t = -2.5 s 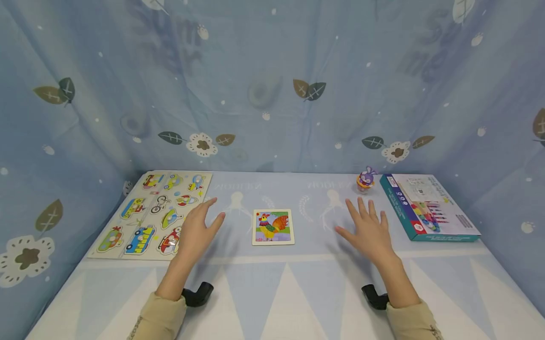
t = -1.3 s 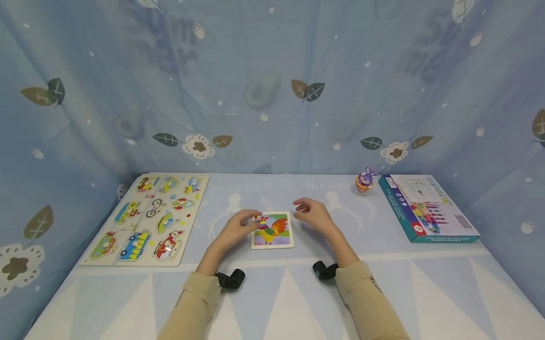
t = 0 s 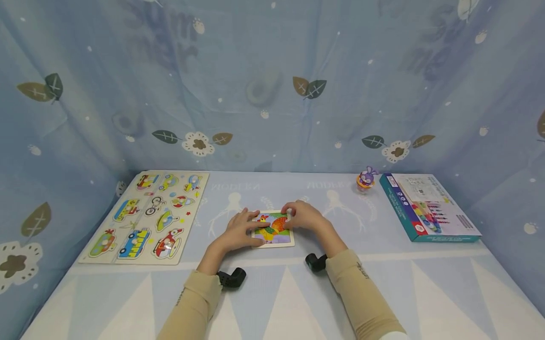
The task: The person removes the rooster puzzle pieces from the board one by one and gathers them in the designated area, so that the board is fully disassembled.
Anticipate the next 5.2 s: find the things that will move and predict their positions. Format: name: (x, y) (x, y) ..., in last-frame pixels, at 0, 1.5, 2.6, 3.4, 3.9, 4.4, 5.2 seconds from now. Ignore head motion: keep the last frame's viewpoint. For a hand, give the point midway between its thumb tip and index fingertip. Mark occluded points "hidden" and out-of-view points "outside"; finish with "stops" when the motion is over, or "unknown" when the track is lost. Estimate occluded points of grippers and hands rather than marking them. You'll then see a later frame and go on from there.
green and orange tail puzzle piece: (282, 218) (282, 214) (305, 209) (319, 207) (328, 205) (337, 204) (351, 204)
right hand: (280, 222) (278, 213) (303, 207) (317, 202) (329, 202) (338, 201) (354, 204)

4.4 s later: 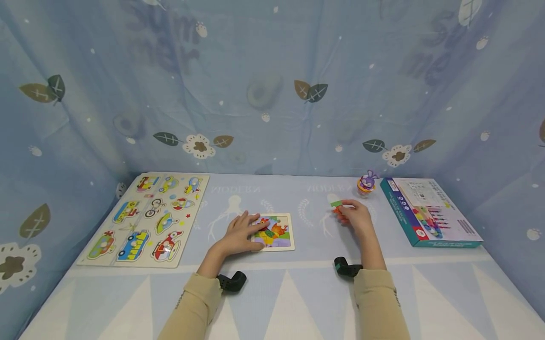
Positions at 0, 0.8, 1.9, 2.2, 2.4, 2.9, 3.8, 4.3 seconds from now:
green and orange tail puzzle piece: (337, 208) (352, 208) (364, 215) stops
right hand: (339, 205) (354, 208) (367, 216) (366, 217) (366, 217) (351, 205) (321, 203) (309, 205)

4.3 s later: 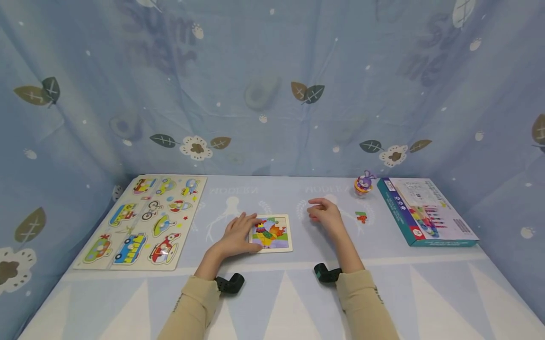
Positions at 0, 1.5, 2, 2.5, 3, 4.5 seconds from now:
light blue puzzle piece: (270, 221) (270, 221) (270, 221) (270, 222) (270, 220) (306, 211)
right hand: (307, 206) (275, 220) (273, 225) (273, 222) (271, 220) (309, 208)

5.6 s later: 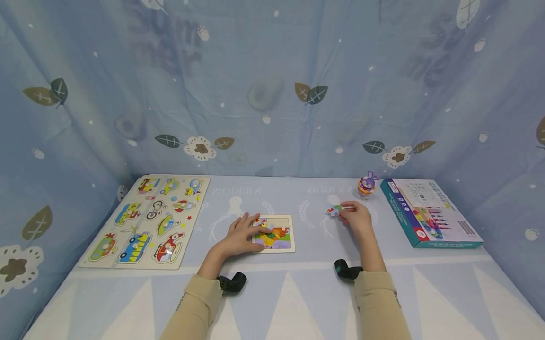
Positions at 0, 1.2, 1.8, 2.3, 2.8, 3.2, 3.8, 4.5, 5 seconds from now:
light blue puzzle piece: (335, 212) (344, 217) (344, 218) hidden hidden hidden (346, 218) stops
left hand: (264, 241) (264, 242) (264, 238) (256, 231) stops
right hand: (338, 208) (351, 213) (348, 210) (341, 208) (325, 206) (316, 205) (292, 208) (277, 212) (267, 217)

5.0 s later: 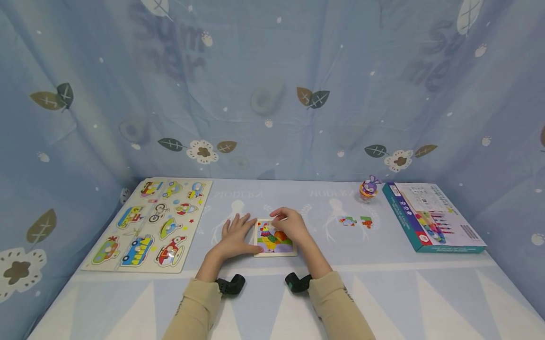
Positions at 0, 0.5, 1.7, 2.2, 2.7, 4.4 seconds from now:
rooster head puzzle piece: (264, 227) (264, 226) (277, 221) (288, 219) (301, 217) (331, 217)
right hand: (269, 220) (265, 231) (279, 218) (288, 215) (302, 214) (333, 214)

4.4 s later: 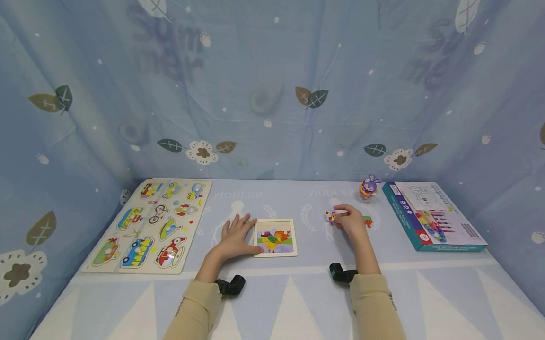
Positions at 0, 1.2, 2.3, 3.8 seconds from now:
right hand: (333, 213) (327, 213) (292, 225) (287, 234)

